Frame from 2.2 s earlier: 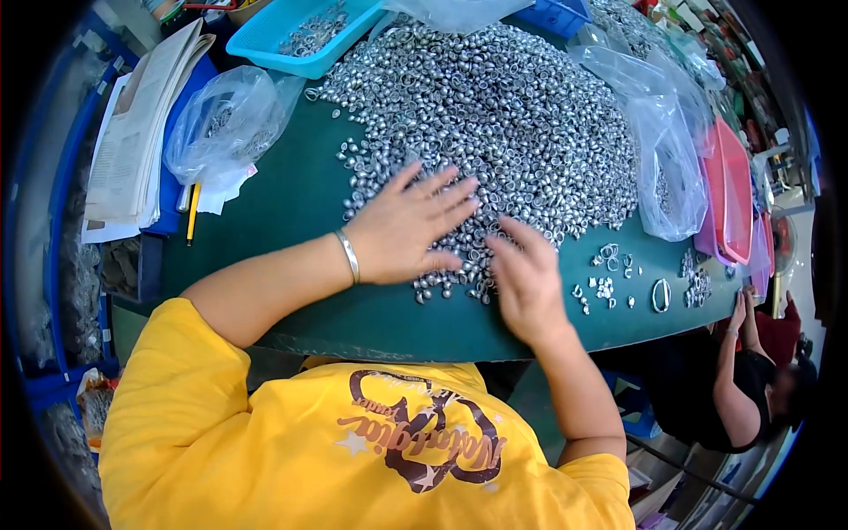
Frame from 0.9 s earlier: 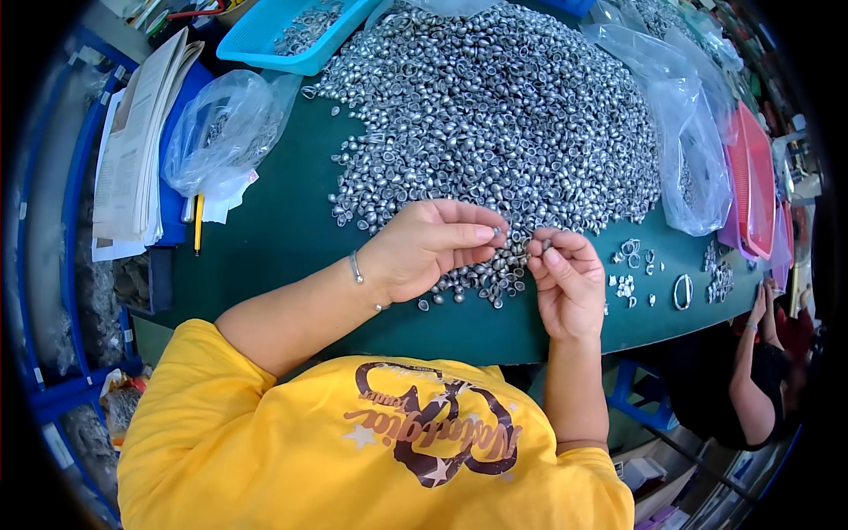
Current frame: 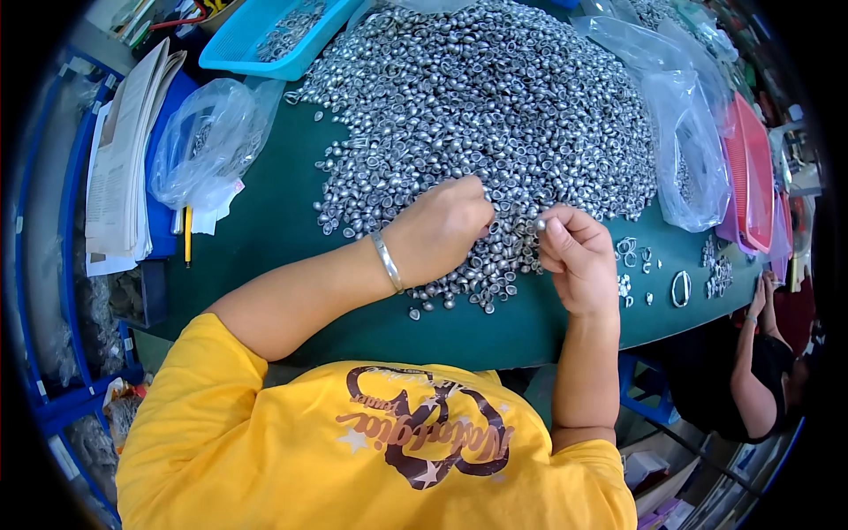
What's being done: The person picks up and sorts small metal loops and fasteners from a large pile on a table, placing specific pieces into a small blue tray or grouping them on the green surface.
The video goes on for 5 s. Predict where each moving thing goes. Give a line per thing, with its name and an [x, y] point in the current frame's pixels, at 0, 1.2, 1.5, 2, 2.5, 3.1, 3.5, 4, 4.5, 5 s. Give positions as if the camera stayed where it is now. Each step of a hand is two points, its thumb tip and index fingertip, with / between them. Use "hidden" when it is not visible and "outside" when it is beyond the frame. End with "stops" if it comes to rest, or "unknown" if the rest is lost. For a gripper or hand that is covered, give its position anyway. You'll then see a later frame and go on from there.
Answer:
small silver metal cap: hidden hidden hidden hidden hidden hidden [538, 236] [585, 240] [595, 268] hidden
left hand: [481, 231]/[480, 224] [456, 181]/[465, 176] [457, 188]/[466, 179] [466, 192]/[471, 191] [489, 242]/[490, 229] [491, 236]/[495, 229] [494, 237]/[493, 235] [491, 225]/[506, 223] [482, 237]/[487, 233] [500, 244]/[494, 241]
right hand: [548, 218]/[539, 222] [500, 194]/[501, 189] [517, 190]/[515, 193] [536, 276]/[545, 279] [525, 234]/[527, 225] [536, 245]/[538, 237] [547, 238]/[548, 231] [596, 238]/[585, 233] [608, 261]/[604, 254] [532, 251]/[535, 247]

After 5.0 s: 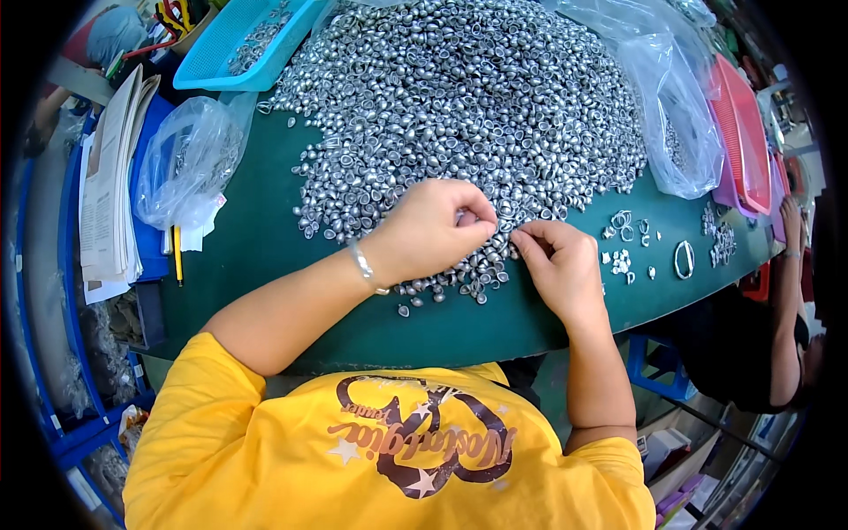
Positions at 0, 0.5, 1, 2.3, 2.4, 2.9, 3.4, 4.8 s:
left hand: [486, 231]/[481, 229] [491, 224]/[492, 223] [486, 233]/[487, 238] [482, 230]/[483, 232] [492, 240]/[491, 235] [471, 197]/[478, 198] [487, 268]/[486, 259] [491, 244]/[494, 235]
right hand: [522, 236]/[525, 231] [524, 235]/[531, 229] [515, 278]/[518, 270] [533, 241]/[532, 236] [523, 235]/[523, 228] [526, 257]/[525, 249] [532, 256]/[531, 247] [527, 240]/[528, 233]

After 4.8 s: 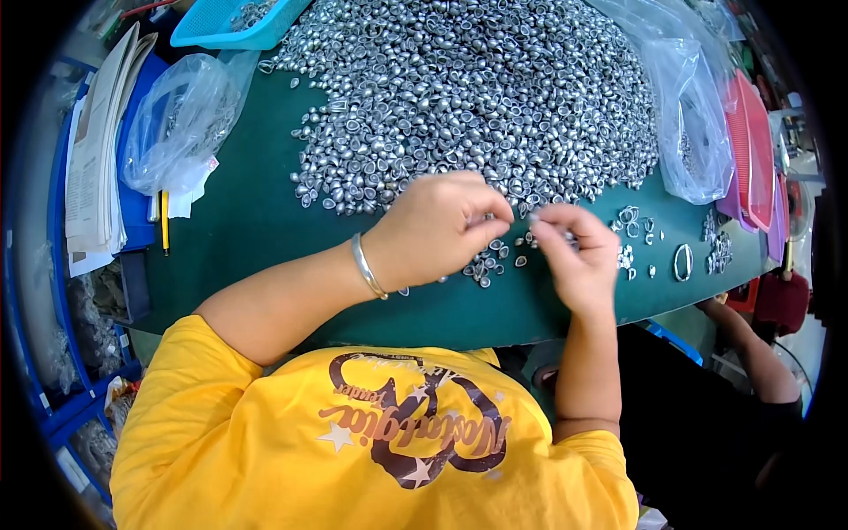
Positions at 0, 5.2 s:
left hand: [500, 227]/[505, 217] [455, 27]/[469, 31]
right hand: [536, 225]/[538, 218] [575, 246]/[568, 240]

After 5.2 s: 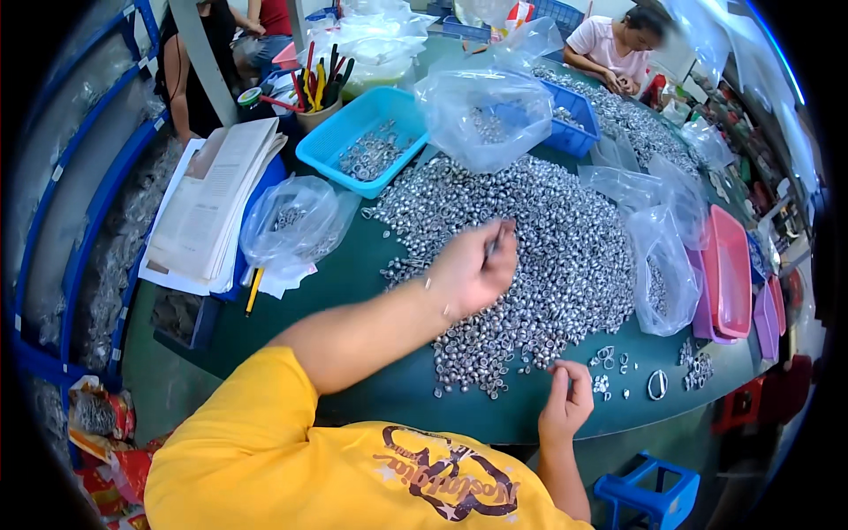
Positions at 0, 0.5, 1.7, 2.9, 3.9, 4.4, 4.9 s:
left hand: [503, 225]/[511, 229] [526, 151]/[533, 149] [355, 142]/[347, 130] [490, 340]/[492, 334] [484, 318]/[487, 314] [486, 333]/[486, 330] [480, 324]/[481, 325]
right hand: [561, 371]/[557, 367] [547, 383]/[550, 376] [536, 346]/[538, 341] [585, 348]/[589, 332] [521, 348]/[519, 347] [511, 349]/[514, 343] [613, 348]/[608, 358]

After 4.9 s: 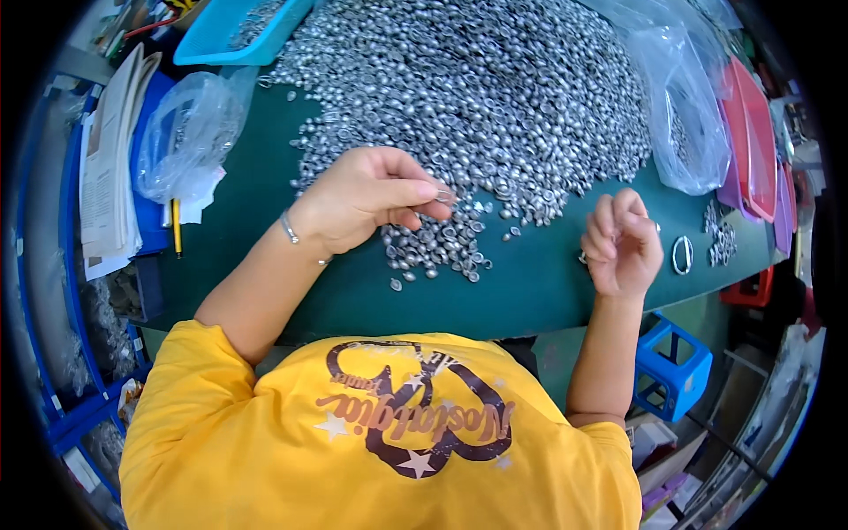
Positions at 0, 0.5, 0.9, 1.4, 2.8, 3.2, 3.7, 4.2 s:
left hand: [431, 185]/[433, 185] [403, 162]/[416, 172] [419, 172]/[426, 180] [411, 177]/[419, 181] [408, 181]/[415, 184] [409, 179]/[416, 184] [402, 180]/[409, 183] [388, 177]/[391, 178]
right hand: [633, 210]/[626, 224] [554, 217]/[560, 213] [541, 203]/[542, 193] [536, 210]/[541, 203] [565, 210]/[561, 190] [580, 220]/[574, 195] [582, 202]/[578, 190] [554, 185]/[557, 191]

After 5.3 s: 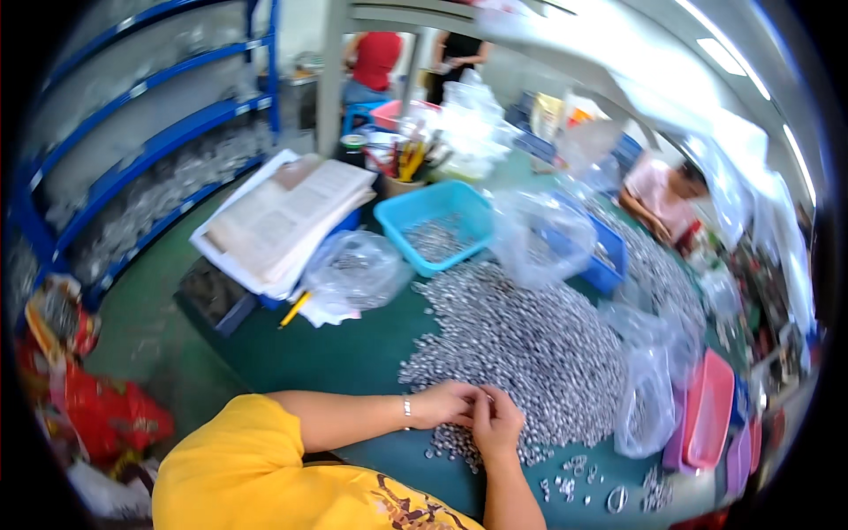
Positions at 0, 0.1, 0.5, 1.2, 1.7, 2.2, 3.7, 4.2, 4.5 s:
left hand: [477, 409]/[490, 404] [480, 407]/[493, 403] [489, 404]/[504, 398] [508, 394]/[516, 401] [515, 387]/[524, 394] [518, 383]/[527, 388] [481, 393]/[498, 394] [437, 321]/[445, 330] [348, 246]/[346, 238]
right hand: [482, 393]/[483, 388] [480, 397]/[480, 392] [488, 393]/[486, 389] [506, 389]/[505, 384] [504, 382]/[507, 378] [505, 400]/[509, 392] [552, 394]/[548, 379] [532, 428]/[526, 414] [506, 454]/[505, 444]

